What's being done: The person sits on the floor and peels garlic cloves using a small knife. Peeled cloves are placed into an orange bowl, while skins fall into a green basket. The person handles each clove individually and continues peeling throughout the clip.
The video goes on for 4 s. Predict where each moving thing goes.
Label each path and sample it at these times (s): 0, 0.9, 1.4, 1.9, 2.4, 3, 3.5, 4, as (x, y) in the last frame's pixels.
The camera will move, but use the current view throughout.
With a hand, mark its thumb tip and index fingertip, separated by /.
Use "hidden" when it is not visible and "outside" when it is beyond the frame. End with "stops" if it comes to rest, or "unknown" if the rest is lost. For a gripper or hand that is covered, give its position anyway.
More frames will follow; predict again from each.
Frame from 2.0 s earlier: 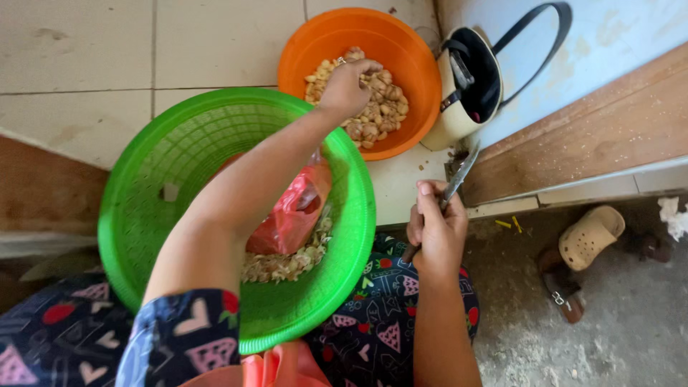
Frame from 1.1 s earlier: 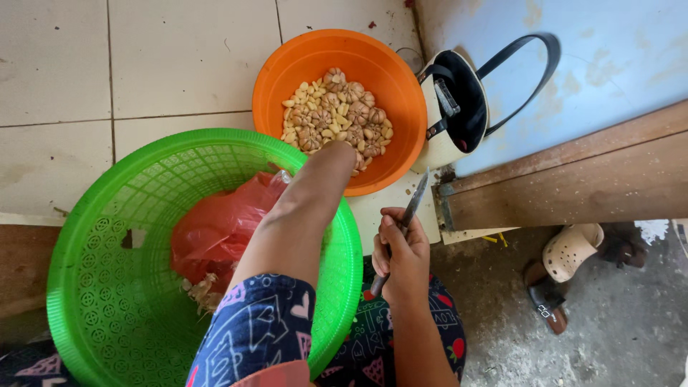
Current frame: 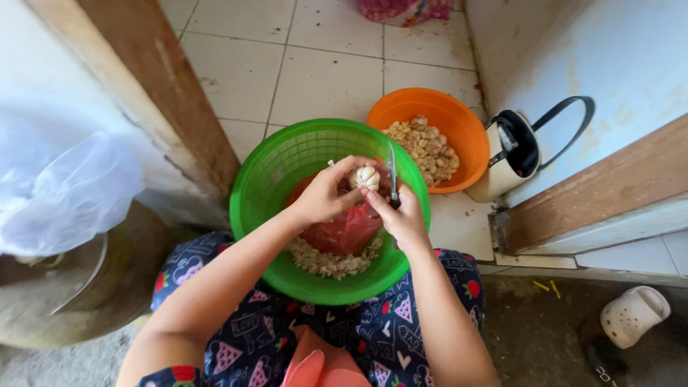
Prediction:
small knife: (393, 183) (367, 190) (366, 190) (356, 187) (355, 181) (351, 178) (364, 172) (366, 173)
garlic bulb: (368, 178) (343, 209) (343, 209) (339, 196) (340, 196) (336, 192) (338, 195) (341, 185)
left hand: (367, 191)/(374, 163) (347, 227)/(354, 202) (351, 229)/(357, 203) (341, 217)/(336, 183) (329, 187)/(334, 192) (325, 182)/(327, 184) (319, 174)/(341, 181) (333, 178)/(350, 182)
right hand: (371, 193)/(375, 174) (343, 215)/(349, 202) (346, 213)/(350, 201) (335, 208)/(346, 191) (336, 200)/(346, 195) (334, 194)/(337, 185) (352, 181)/(343, 185) (344, 186)/(349, 171)

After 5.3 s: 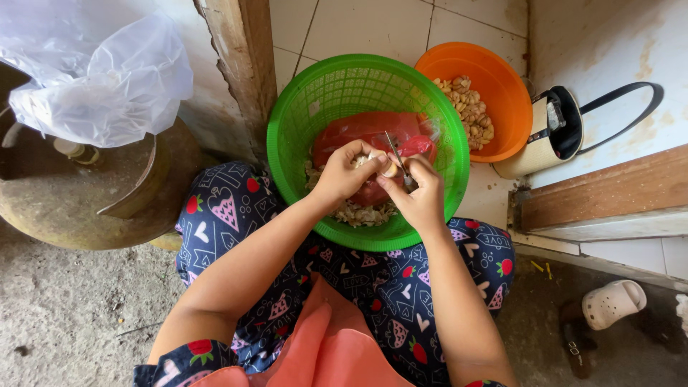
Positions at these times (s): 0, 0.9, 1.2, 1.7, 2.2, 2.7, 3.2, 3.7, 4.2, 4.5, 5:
small knife: (401, 166) (432, 157) (433, 162) (422, 161) (413, 162) (434, 160) (392, 162) (391, 161) (390, 155) stops
garlic bulb: (375, 163) (373, 161) (374, 164) (369, 169) (369, 177) (373, 190) (370, 184) (370, 184) (372, 183) (368, 173) (367, 178)
left hand: (382, 158)/(379, 158) (374, 156)/(385, 137) (377, 155)/(378, 147) (364, 144)/(366, 155) (367, 145)/(373, 161) (387, 164)/(392, 170) (380, 159)/(384, 160) (380, 160)/(380, 161) (386, 161)/(383, 165) (384, 161)/(383, 162) (378, 155)/(378, 158)
right hand: (380, 178)/(390, 160) (408, 158)/(409, 144) (404, 163)/(410, 143) (389, 171)/(391, 163) (384, 176)/(384, 169) (404, 168)/(405, 164) (399, 175)/(395, 150) (394, 174)/(394, 154) (394, 168)/(392, 166) (394, 166)/(391, 166) (390, 169)/(387, 158)

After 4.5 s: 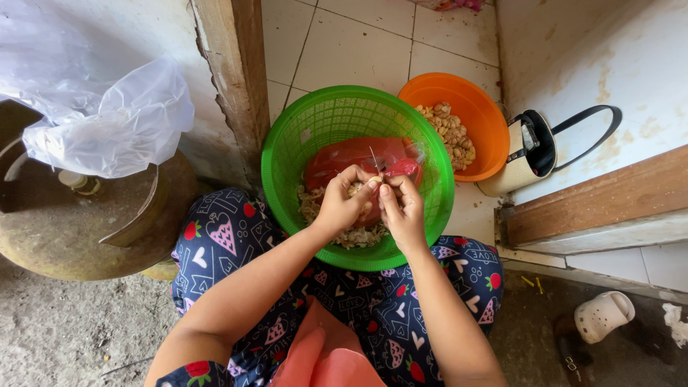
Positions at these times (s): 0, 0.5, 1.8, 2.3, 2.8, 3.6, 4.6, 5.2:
small knife: (380, 174) (376, 176) (383, 180) (393, 171) (382, 181) (377, 175) (382, 166) (372, 165)
garlic bulb: (359, 195) (359, 199) (362, 202) (360, 198) (356, 191) (353, 189) (360, 189) (349, 179)
left hand: (374, 183)/(373, 184) (368, 178)/(368, 181) (374, 179)/(375, 182) (374, 183)/(376, 177) (369, 180)/(374, 169) (374, 185)/(373, 179) (373, 182)/(379, 174) (362, 173)/(364, 171)
right hand: (384, 187)/(381, 188) (380, 190)/(377, 180) (391, 191)/(391, 198) (400, 186)/(390, 189) (385, 193)/(379, 171) (380, 190)/(375, 186) (388, 186)/(385, 190) (378, 183)/(375, 178)

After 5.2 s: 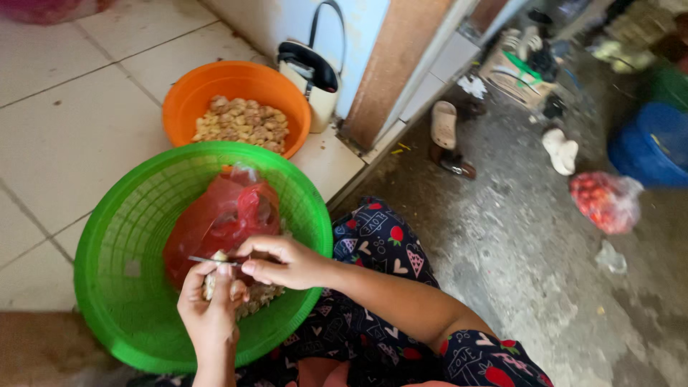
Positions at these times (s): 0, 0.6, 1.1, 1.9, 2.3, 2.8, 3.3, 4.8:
small knife: (224, 261) (223, 260) (227, 254) (224, 228) (231, 236) (242, 245) (242, 248) (212, 261)
garlic bulb: (220, 286) (227, 285) (228, 279) (232, 266) (229, 262) (227, 271) (224, 272) (217, 282)
left hand: (224, 269)/(223, 265) (224, 268)/(224, 264) (225, 263)/(228, 259) (229, 249)/(228, 233) (245, 246)/(242, 241) (249, 256)/(242, 253) (248, 259)/(240, 256) (201, 257)/(203, 251)
right hand: (246, 268)/(239, 265) (239, 271)/(234, 260) (243, 267)/(239, 258) (246, 243)/(244, 247) (250, 248)/(252, 257) (262, 256)/(252, 240) (259, 258)/(248, 251) (233, 269)/(215, 251)

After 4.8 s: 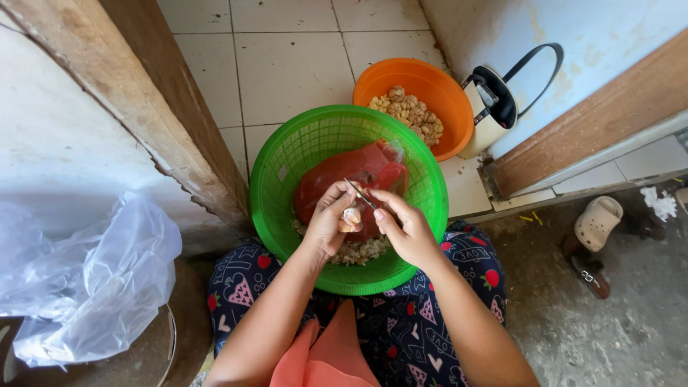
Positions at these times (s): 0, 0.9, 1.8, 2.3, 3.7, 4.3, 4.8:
small knife: (364, 198) (380, 183) (401, 181) (399, 186) (371, 182) (377, 176) (392, 175)
left hand: (352, 191)/(355, 188) (361, 202)/(366, 192) (376, 212)/(375, 203) (367, 201)/(363, 196) (357, 188)/(367, 195) (341, 183)/(354, 196) (359, 195)/(361, 191)
right hand: (376, 213)/(370, 192) (389, 200)/(382, 185) (384, 197)/(386, 199) (384, 204)/(391, 208) (362, 209)/(372, 205) (363, 194)/(363, 190) (374, 183)/(374, 180)

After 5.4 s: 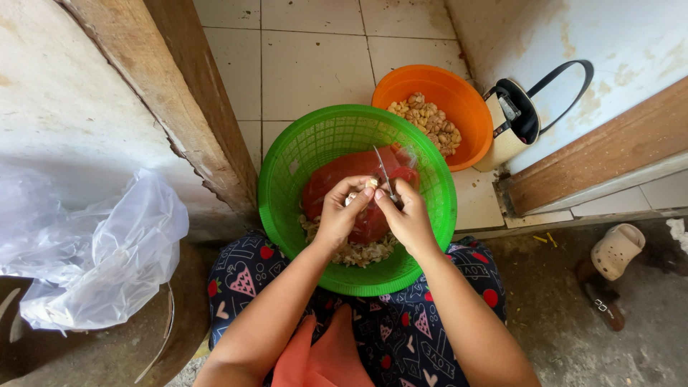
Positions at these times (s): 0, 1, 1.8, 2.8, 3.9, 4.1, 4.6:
small knife: (386, 177) (370, 191) (369, 193) (364, 189) (365, 202) (389, 183) (393, 178)
garlic bulb: (354, 200) (356, 213) (355, 214) (351, 214) (350, 216) (348, 216) (339, 208)
left hand: (369, 191)/(370, 182) (364, 193)/(365, 196) (367, 200)/(370, 200) (368, 207)/(365, 205) (361, 204)/(368, 203) (369, 212)/(377, 202) (365, 200)/(371, 184)
right hand: (378, 192)/(379, 194) (381, 206)/(376, 185) (378, 209)/(377, 199) (375, 206)/(375, 207) (382, 214)/(386, 224) (399, 200)/(402, 209) (401, 196)/(393, 178)

